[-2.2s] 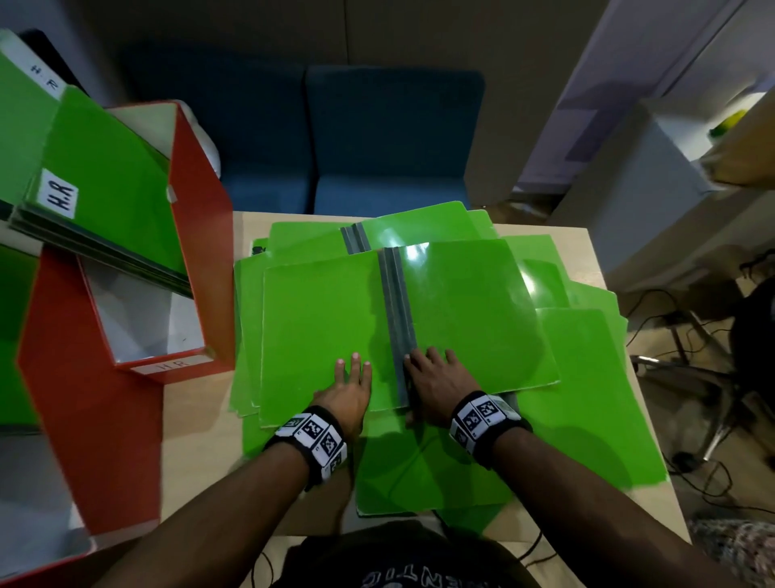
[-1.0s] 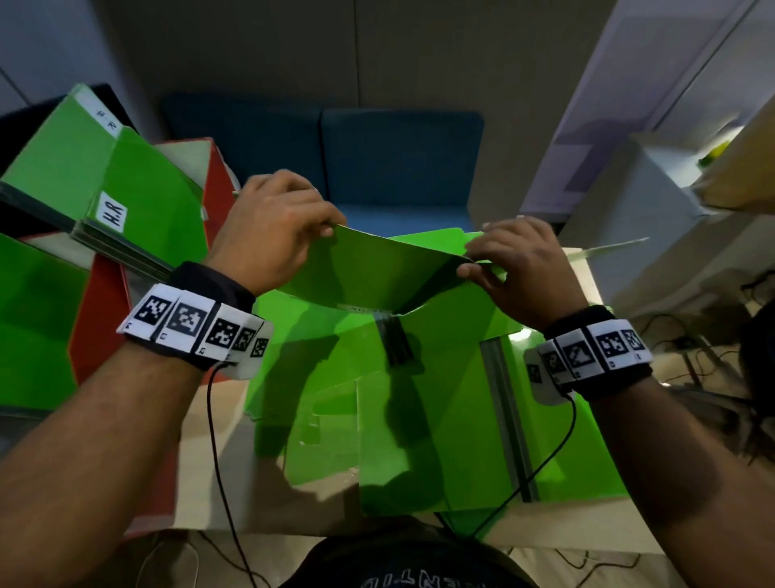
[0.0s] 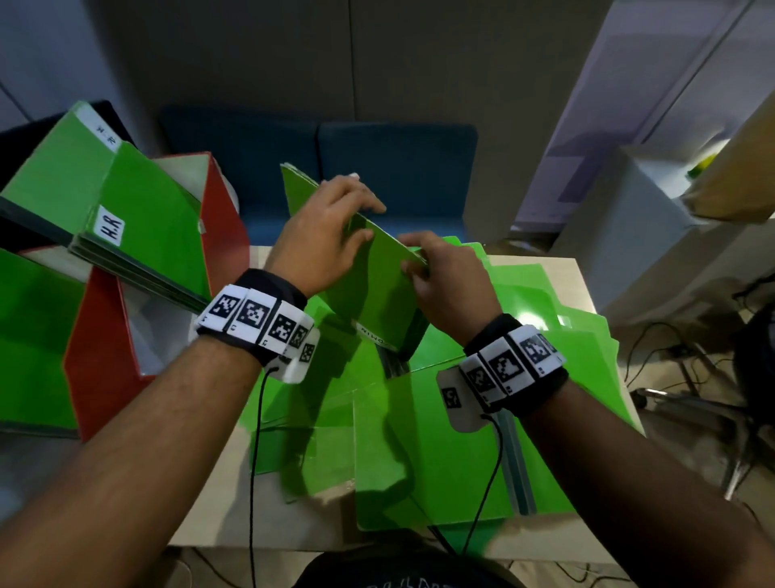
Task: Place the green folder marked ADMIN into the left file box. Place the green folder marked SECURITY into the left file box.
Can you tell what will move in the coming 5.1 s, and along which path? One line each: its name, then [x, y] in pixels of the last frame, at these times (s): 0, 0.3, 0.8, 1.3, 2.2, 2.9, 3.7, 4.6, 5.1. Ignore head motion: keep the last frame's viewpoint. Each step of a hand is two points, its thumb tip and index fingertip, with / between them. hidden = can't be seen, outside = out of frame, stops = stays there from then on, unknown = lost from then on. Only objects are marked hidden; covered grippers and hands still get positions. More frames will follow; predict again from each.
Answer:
green folder with black ADMIN label: [366, 276] [357, 277] [370, 180] [55, 138] outside [7, 327] [2, 341] stops
green folder with red SECURITY label: [394, 361] [394, 361] [394, 361] [394, 361] [394, 361] [394, 361] [394, 361] [397, 305] [390, 282]
left hand: [368, 233]/[379, 207] [361, 250]/[323, 179] [277, 287]/[245, 265] outside outside outside [294, 368]/[314, 326] [336, 390]/[361, 346] [330, 304]/[333, 294]
right hand: [405, 262]/[400, 234] [419, 250]/[403, 229] [470, 199]/[467, 178] [239, 233]/[249, 196] outside outside [390, 345]/[380, 327] [418, 380]/[407, 344] [426, 329]/[415, 315]

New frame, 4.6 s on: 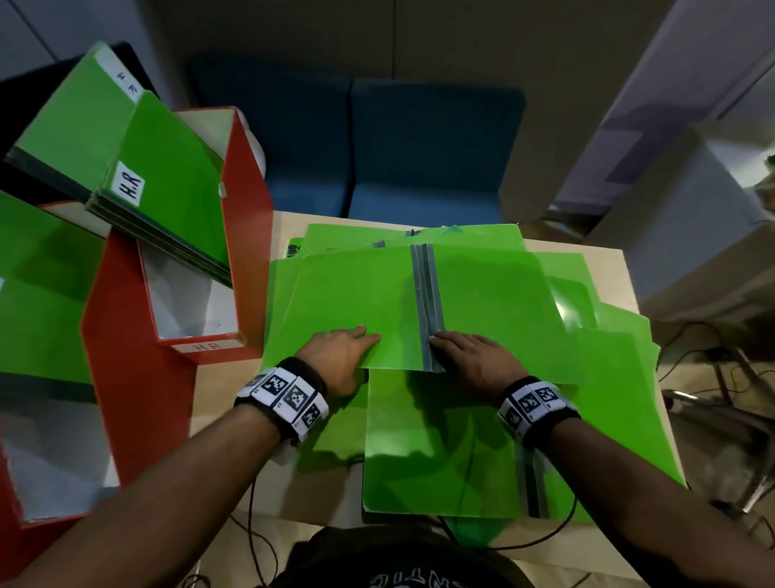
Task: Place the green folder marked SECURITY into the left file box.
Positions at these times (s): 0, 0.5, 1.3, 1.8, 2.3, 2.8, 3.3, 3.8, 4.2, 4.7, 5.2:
green folder with red SECURITY label: [426, 308] [428, 292] [446, 275] [404, 291] [392, 278] [389, 167] [307, 198] [20, 135] outside outside outside
left hand: [351, 374]/[380, 331] [351, 290]/[355, 278] [350, 193]/[385, 185] [388, 220]/[419, 209] [364, 213]/[337, 132] [302, 231]/[228, 190] [192, 244]/[166, 217] outside unknown
right hand: [437, 371]/[428, 332] [453, 328]/[442, 308] [496, 239]/[511, 215] [440, 251]/[474, 202] [443, 233]/[435, 205] [524, 190]/[537, 160] [428, 199]/[433, 186] [237, 176]/[268, 153] outside outside outside

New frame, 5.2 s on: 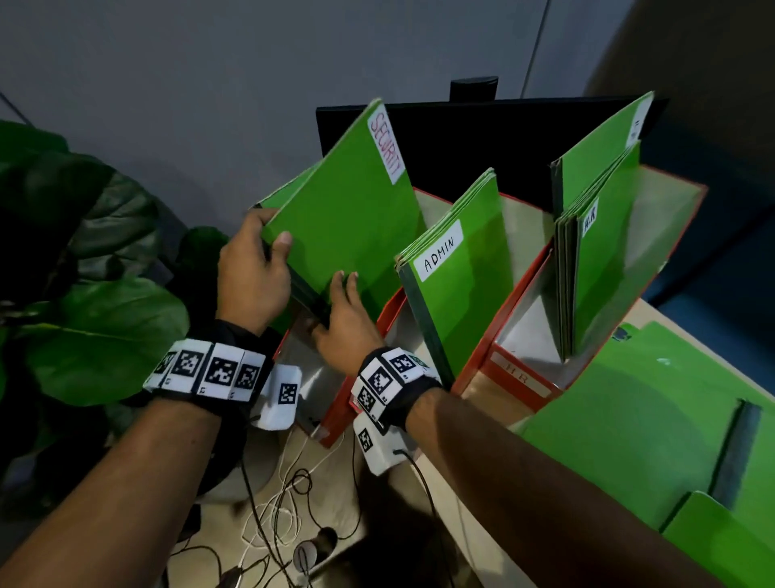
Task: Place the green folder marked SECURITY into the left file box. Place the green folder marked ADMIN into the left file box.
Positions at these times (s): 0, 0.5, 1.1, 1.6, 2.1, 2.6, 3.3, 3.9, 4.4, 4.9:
green folder with red SECURITY label: [349, 218] [360, 253] [344, 283] stops
green folder with red ADMIN label: [727, 539] [727, 539] [727, 539] [727, 539] outside outside outside outside outside outside
left hand: [287, 233]/[279, 214] [303, 278]/[309, 243] [559, 340]/[588, 332] [708, 564]/[727, 526] [692, 561]/[663, 517] [647, 435]/[639, 406] outside/[691, 547] [681, 579]/[752, 575] outside outside
right hand: [312, 326]/[339, 270] [318, 331]/[340, 281] [572, 381]/[559, 368] outside outside outside outside outside outside outside

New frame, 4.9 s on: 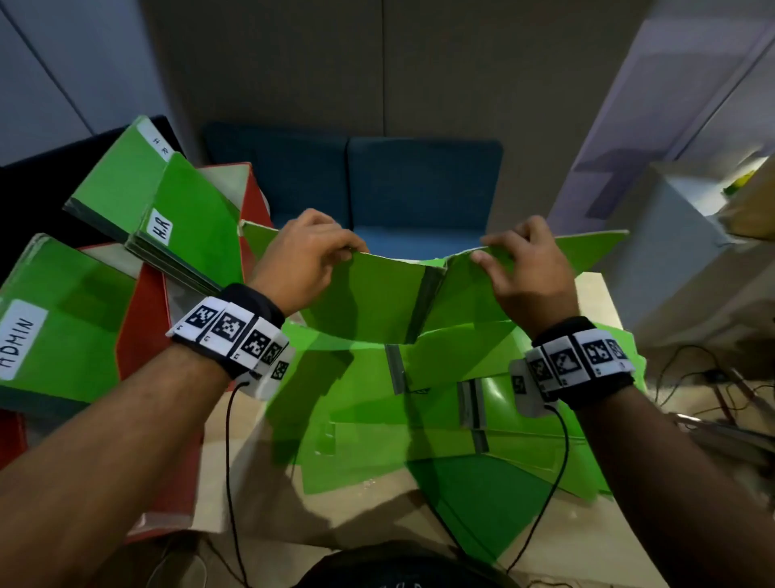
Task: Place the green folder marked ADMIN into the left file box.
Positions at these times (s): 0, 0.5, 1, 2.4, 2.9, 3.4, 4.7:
green folder with red ADMIN label: [426, 295] [390, 284] [358, 258] outside outside outside [55, 320]
left hand: [339, 252]/[361, 248] [376, 236]/[401, 235] [389, 274]/[379, 208] outside unknown
right hand: [474, 251]/[485, 242] [415, 270]/[441, 226] [422, 246]/[417, 232] [117, 247]/[187, 214] outside outside [65, 420]/[15, 351]

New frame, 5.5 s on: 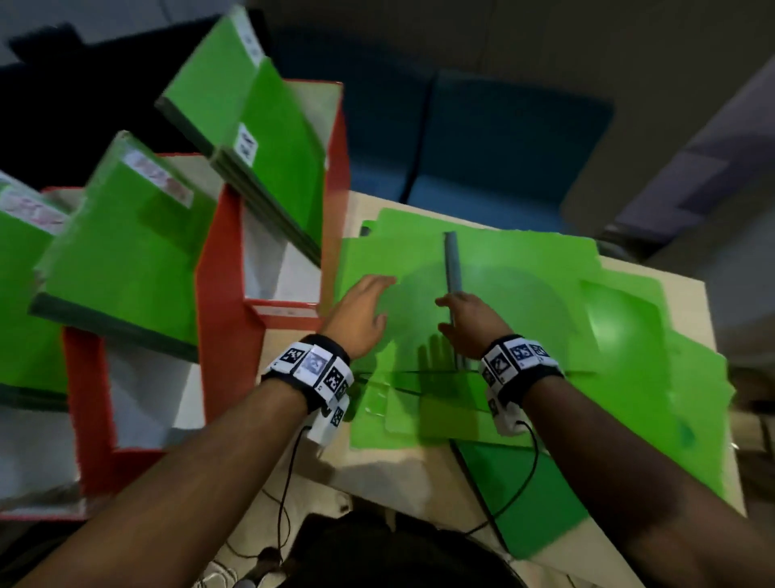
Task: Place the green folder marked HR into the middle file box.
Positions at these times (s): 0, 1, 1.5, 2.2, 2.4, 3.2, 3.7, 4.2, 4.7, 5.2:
green folder with red H.R. label: [454, 297] [496, 315] [522, 286] [516, 264] [505, 264] [493, 245] [506, 216] [513, 201] [515, 248] [461, 183]
left hand: [384, 316]/[393, 275] [399, 353]/[436, 332] [427, 246]/[430, 235] [453, 189]/[455, 184] [454, 192]/[461, 184] [455, 208]/[453, 132] [451, 212]/[389, 157] [426, 245]/[386, 219] [420, 253]/[396, 193] [378, 212]/[361, 175]
right hand: [441, 324]/[438, 299] [500, 374]/[490, 336] [538, 312]/[526, 297] [602, 247]/[607, 230] [566, 249]/[587, 221] [568, 253]/[584, 185] [626, 262]/[636, 221] [631, 279]/[642, 251] [602, 246]/[602, 248] [524, 222]/[539, 215]

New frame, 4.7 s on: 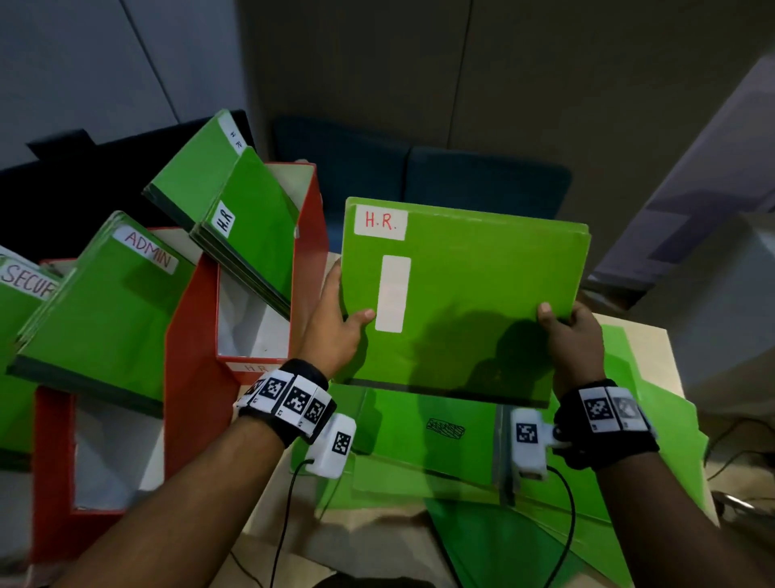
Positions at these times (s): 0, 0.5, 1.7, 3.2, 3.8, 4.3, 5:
green folder with red H.R. label: [460, 303] [406, 249] [231, 190] [253, 224] stops
green folder with black printed logo: [501, 430] [501, 430] [501, 430] [501, 430] [491, 391] [456, 400] [460, 422]
left hand: [372, 310]/[349, 258] [317, 277]/[303, 247] [185, 202]/[176, 174] [317, 281]/[318, 245] [399, 469]/[424, 407] [349, 500]/[372, 425] [327, 481]/[371, 431]
right hand: [537, 300]/[540, 301] [468, 280]/[485, 273] [201, 237]/[218, 209] [348, 320]/[338, 313] [465, 429]/[478, 393] [442, 493]/[436, 428] [486, 508]/[463, 453]

